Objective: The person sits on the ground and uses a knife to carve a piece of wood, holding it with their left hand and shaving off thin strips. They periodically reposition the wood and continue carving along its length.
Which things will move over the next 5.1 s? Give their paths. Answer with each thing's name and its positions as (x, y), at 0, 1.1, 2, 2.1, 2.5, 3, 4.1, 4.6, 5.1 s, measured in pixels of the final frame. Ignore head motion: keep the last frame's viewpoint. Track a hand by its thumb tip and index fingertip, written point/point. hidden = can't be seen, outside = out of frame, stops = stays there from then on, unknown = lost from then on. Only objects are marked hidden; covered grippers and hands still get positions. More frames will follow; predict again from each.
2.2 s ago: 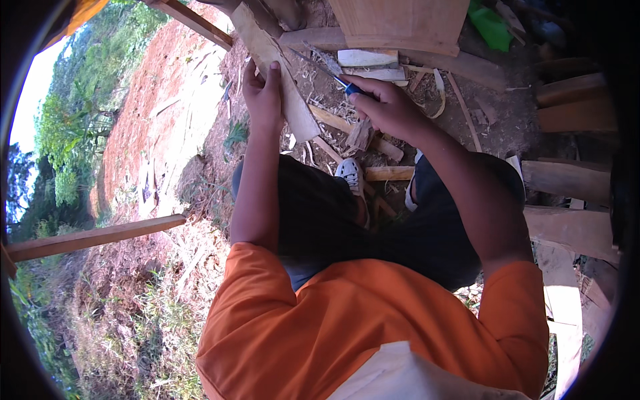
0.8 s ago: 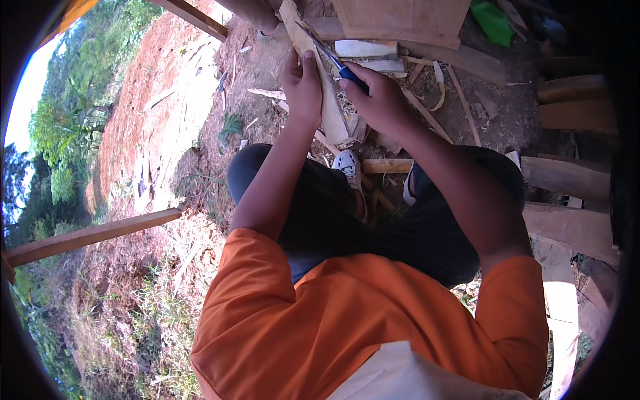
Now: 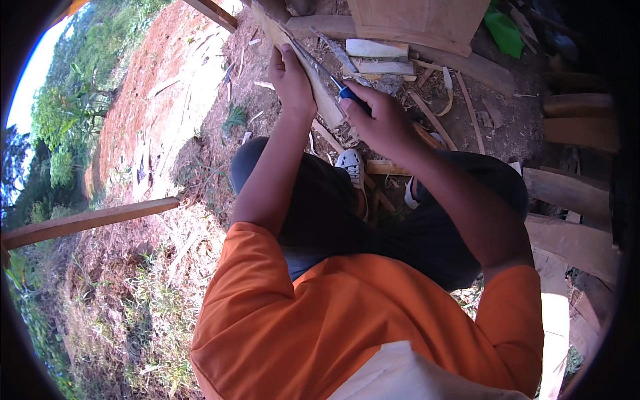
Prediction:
flat pale wood strip: (301, 65) (300, 57) (302, 59) (304, 57) (313, 60) (321, 63) (331, 62) (336, 60) (328, 55)
blue-handled knife: (343, 90) (359, 83) (352, 83) (353, 82) (356, 81) (365, 79) (368, 74) (387, 61) (419, 54)
left hand: (284, 48)/(297, 44) (284, 41)/(291, 30) (287, 44)/(292, 33) (290, 44)/(296, 32) (295, 44)/(310, 41) (306, 45)/(314, 33) (315, 42)/(309, 29) (326, 42)/(313, 27) (333, 45)/(303, 24)
right hand: (343, 101)/(345, 81) (361, 94)/(355, 70) (353, 96)/(351, 77) (354, 95)/(352, 74) (355, 93)/(355, 70) (365, 90)/(362, 66) (367, 86)/(363, 59) (386, 72)/(380, 50) (423, 63)/(412, 43)

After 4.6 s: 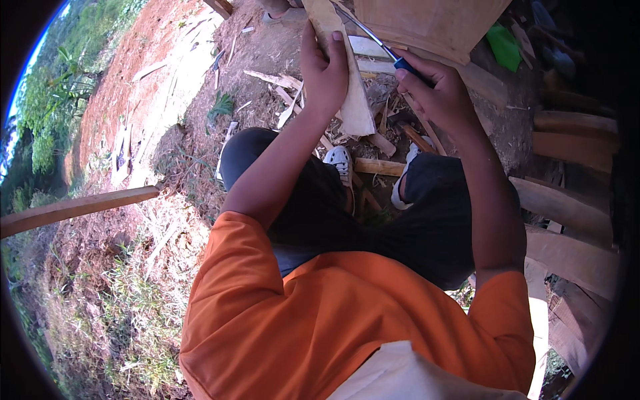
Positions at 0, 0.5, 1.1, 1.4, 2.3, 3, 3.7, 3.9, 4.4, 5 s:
flat pale wood strip: (343, 55) (337, 48) (320, 39) (357, 59) (371, 73) (383, 98) (374, 74) (390, 84) (417, 80) (318, 16)
blue-handled knife: (399, 63) (432, 60) (427, 68) (432, 38) (433, 54) (445, 45) (459, 49) (456, 48) (469, 68) (371, 84)
left hand: (337, 35)/(323, 18) (344, 39)/(314, 14) (329, 34)/(297, 11) (364, 58)/(341, 31) (379, 80)/(371, 42) (372, 72)/(427, 100) (375, 92)/(397, 81) (376, 102)/(407, 98) (379, 77)/(424, 110) (338, 60)/(322, 51)
right hand: (397, 73)/(392, 51) (436, 70)/(426, 49) (428, 73)/(422, 63) (402, 52)/(416, 47) (432, 77)/(425, 50) (438, 59)/(427, 40) (449, 37)/(452, 42) (435, 37)/(442, 43) (461, 34)/(468, 33) (370, 92)/(360, 61)

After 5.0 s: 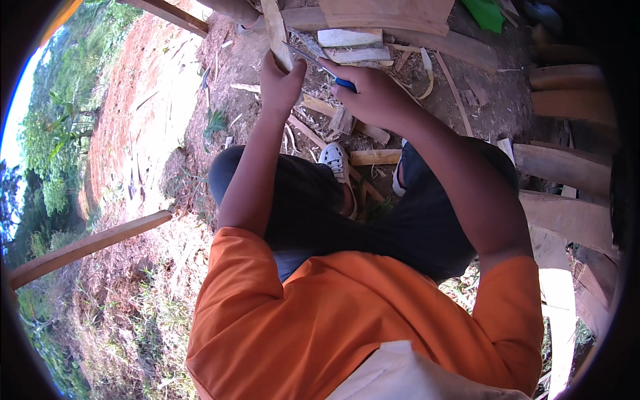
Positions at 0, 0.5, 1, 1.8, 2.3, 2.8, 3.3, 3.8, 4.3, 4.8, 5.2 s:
flat pale wood strip: (274, 22) (284, 23) (285, 24) (331, 94) (340, 37) (274, 62) (279, 54) (311, 64) (286, 58) (325, 63) (284, 57)
blue-handled knife: (336, 80) (337, 75) (337, 71) (364, 38) (369, 36) (354, 82) (345, 91) (349, 72) (344, 89) (415, 20) (350, 87)
left hand: (303, 61)/(287, 56) (309, 67)/(291, 64) (311, 69)/(288, 63) (311, 100)/(331, 87) (323, 56)/(338, 53) (261, 56)/(277, 51) (269, 41)/(286, 42) (300, 45)/(318, 49) (274, 46)/(288, 61) (319, 49)/(331, 48) (272, 41)/(289, 52)
right hand: (336, 88)/(319, 59) (337, 82)/(324, 57) (337, 69)/(330, 48) (361, 65)/(348, 23) (351, 46)/(360, 23) (341, 76)/(330, 43) (329, 81)/(316, 66) (332, 58)/(322, 46) (328, 80)/(315, 67) outside (333, 75)/(317, 61)

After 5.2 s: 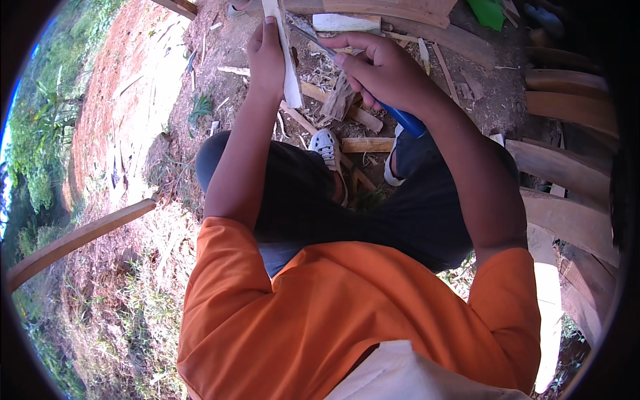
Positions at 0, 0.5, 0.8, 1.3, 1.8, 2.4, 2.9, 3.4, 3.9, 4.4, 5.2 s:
flat pale wood strip: (282, 38) (284, 39) (289, 36) (288, 32) (276, 38) (277, 39) (281, 36) (299, 40) (275, 30) (280, 27) (284, 35)
blue-handled knife: (355, 72) (358, 73) (359, 73) (350, 70) (368, 64) (353, 70) (351, 74) (436, 9) (347, 64) (354, 66) (425, 23)
left hand: (270, 20)/(287, 32) (270, 22)/(292, 30) (277, 19)/(291, 36) (278, 14)/(294, 29) (257, 23)/(279, 23) (262, 25)/(287, 25) (269, 22)/(290, 22) (293, 26)/(310, 30) (264, 21)/(281, 31) (268, 19)/(284, 31) (272, 23)/(295, 17)
right hand: (338, 59)/(320, 43) (340, 58)/(323, 43) (340, 59)/(323, 44) (333, 51)/(321, 36) (352, 43)/(337, 30) (332, 56)/(316, 44) (332, 58)/(317, 44) outside (333, 55)/(315, 41) (338, 54)/(320, 40) outside

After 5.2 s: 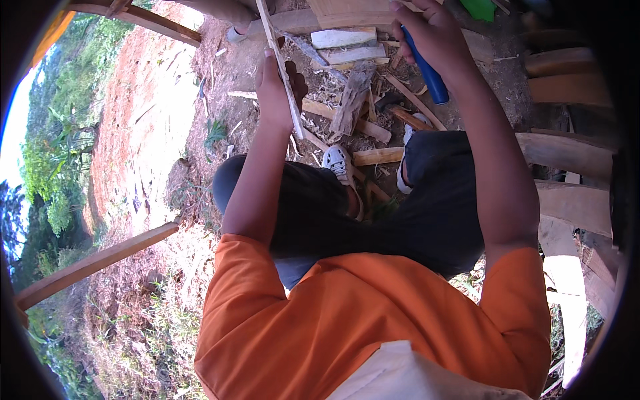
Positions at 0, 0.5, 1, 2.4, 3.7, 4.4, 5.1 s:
blue-handled knife: (406, 32) (348, 83) (351, 84) (351, 84) (351, 86) (342, 79) (350, 82)
left hand: (267, 53)/(288, 43) (264, 49)/(281, 49) (272, 47)/(287, 39) (264, 47)/(264, 36) (258, 49)/(274, 46) (266, 45)/(287, 46) (264, 47)/(282, 61)
right hand: (394, 6)/outside (331, 72)/(313, 60) (331, 71)/(315, 59) (331, 71)/(314, 60) (331, 73)/(313, 61) (327, 67)/(315, 54) (329, 69)/(313, 56)

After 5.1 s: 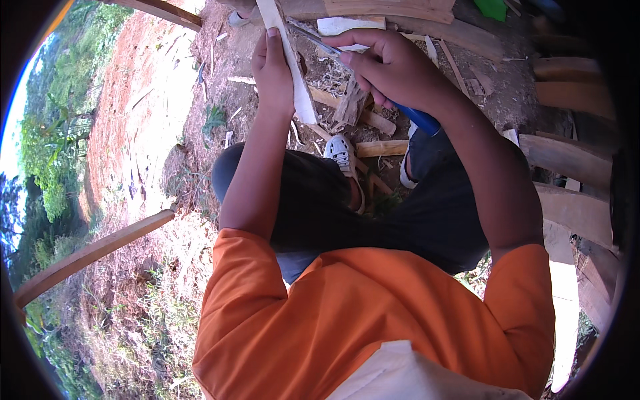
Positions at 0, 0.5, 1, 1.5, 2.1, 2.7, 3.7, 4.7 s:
flat pale wood strip: (290, 52) (290, 48) (297, 47) (341, 62) (286, 51) (288, 50) (299, 56) (305, 60)
blue-handled knife: (364, 72) (365, 76) (363, 73) (401, 32) (352, 78) (356, 83) (389, 56) (360, 78)
left hand: (271, 31)/(290, 46) (271, 31)/(291, 42) (283, 32)/(302, 46) (334, 37)/(349, 37) (266, 33)/(288, 26) (277, 38)/(301, 30) (285, 35)/(307, 32) (293, 37)/(307, 53)
right hand: (343, 57)/(325, 42) (345, 59)/(325, 45) (345, 57)/(327, 42) (391, 4)/outside (332, 62)/(315, 49) (336, 70)/(319, 54) (375, 34)/(363, 23) (343, 62)/(329, 48)

